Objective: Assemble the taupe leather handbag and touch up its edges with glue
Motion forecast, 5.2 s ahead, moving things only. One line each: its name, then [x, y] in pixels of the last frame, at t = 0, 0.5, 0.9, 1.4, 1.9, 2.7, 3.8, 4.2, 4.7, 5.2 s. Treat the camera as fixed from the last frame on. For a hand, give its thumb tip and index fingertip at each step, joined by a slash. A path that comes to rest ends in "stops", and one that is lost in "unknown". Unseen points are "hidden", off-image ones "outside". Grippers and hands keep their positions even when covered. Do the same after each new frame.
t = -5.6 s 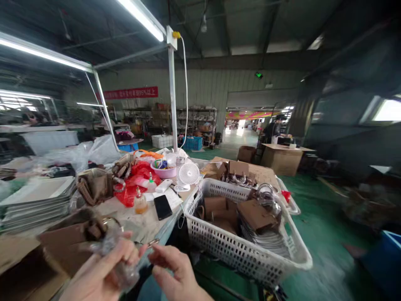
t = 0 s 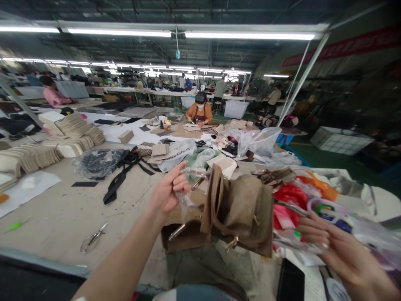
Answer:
taupe leather handbag: [238, 209] [226, 220] [183, 204] [174, 195] [179, 204] stops
left hand: [180, 170]/[184, 166] [182, 185]/[183, 177] [159, 197]/[161, 194] [168, 195]/[163, 179] [174, 200]/[176, 189] [170, 198]/[173, 191] [170, 197]/[174, 196] [170, 197]/[173, 196] [171, 196]/[170, 188] [171, 195]/[170, 189]

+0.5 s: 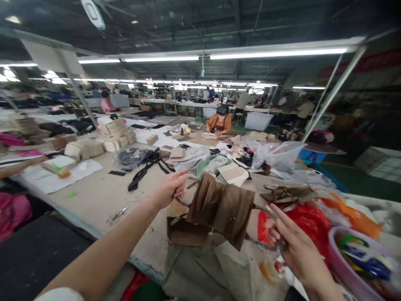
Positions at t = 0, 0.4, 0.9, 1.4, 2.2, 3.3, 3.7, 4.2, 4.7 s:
taupe leather handbag: [221, 211] [189, 197] [183, 190] [186, 197] stops
left hand: [188, 176]/[190, 171] [171, 188]/[173, 187] [178, 189]/[176, 176] [183, 194]/[186, 186] [179, 191]/[182, 186] [180, 190]/[183, 190] [179, 190]/[182, 190] [180, 190]/[180, 183] [180, 189]/[180, 184]
right hand: [278, 222]/[273, 206] [188, 246]/[183, 227] [170, 235]/[162, 221] [190, 185]/[187, 181] [191, 186]/[185, 186] [187, 189]/[186, 190] [189, 189]/[188, 190] [186, 187]/[188, 189] [186, 186]/[186, 189]

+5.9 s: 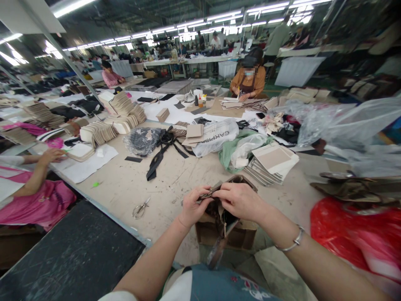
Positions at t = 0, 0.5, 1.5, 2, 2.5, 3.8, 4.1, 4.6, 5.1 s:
left hand: [211, 199]/[210, 194] [211, 197]/[212, 191] [209, 193]/[210, 190] [209, 193]/[213, 189] stops
right hand: [222, 198]/[214, 198] [223, 198]/[217, 198] [230, 190]/[225, 189] [228, 184]/[228, 187] [229, 185]/[228, 187] [221, 189]/[221, 192] [222, 191]/[221, 193] [226, 185]/[227, 188] [221, 184]/[223, 187]

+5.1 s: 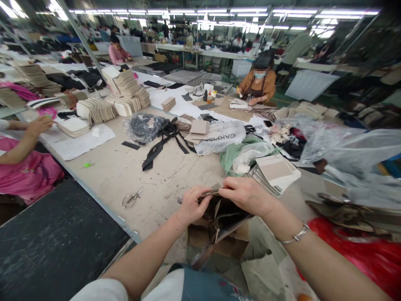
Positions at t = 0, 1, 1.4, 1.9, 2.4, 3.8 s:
left hand: [209, 197]/[213, 192] [209, 197]/[214, 192] [208, 195]/[212, 190] [209, 196]/[214, 192] [210, 195]/[214, 192] [222, 197]/[222, 189]
right hand: [225, 192]/[226, 195] [227, 192]/[227, 195] [225, 197]/[220, 192] [223, 195]/[223, 195] [229, 189]/[233, 193] [232, 185]/[233, 189]

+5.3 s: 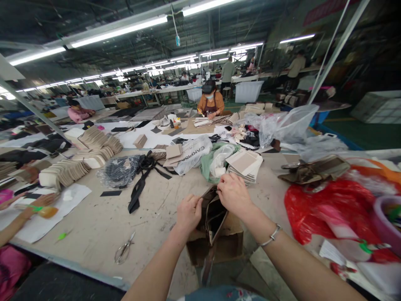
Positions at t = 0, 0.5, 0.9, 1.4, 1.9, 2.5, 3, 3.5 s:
left hand: [200, 200]/[203, 202] [199, 196]/[201, 200] [200, 197]/[202, 201] [199, 196]/[201, 201] [199, 196]/[201, 201] [198, 201]/[203, 195] [208, 190]/[205, 193] [207, 189]/[204, 194]
right hand: [218, 190]/[220, 192] [223, 189]/[223, 187] [215, 191]/[212, 189] [214, 189]/[214, 190] [211, 186]/[213, 188] [212, 185]/[214, 186] [211, 186]/[213, 186] [217, 190]/[214, 174]

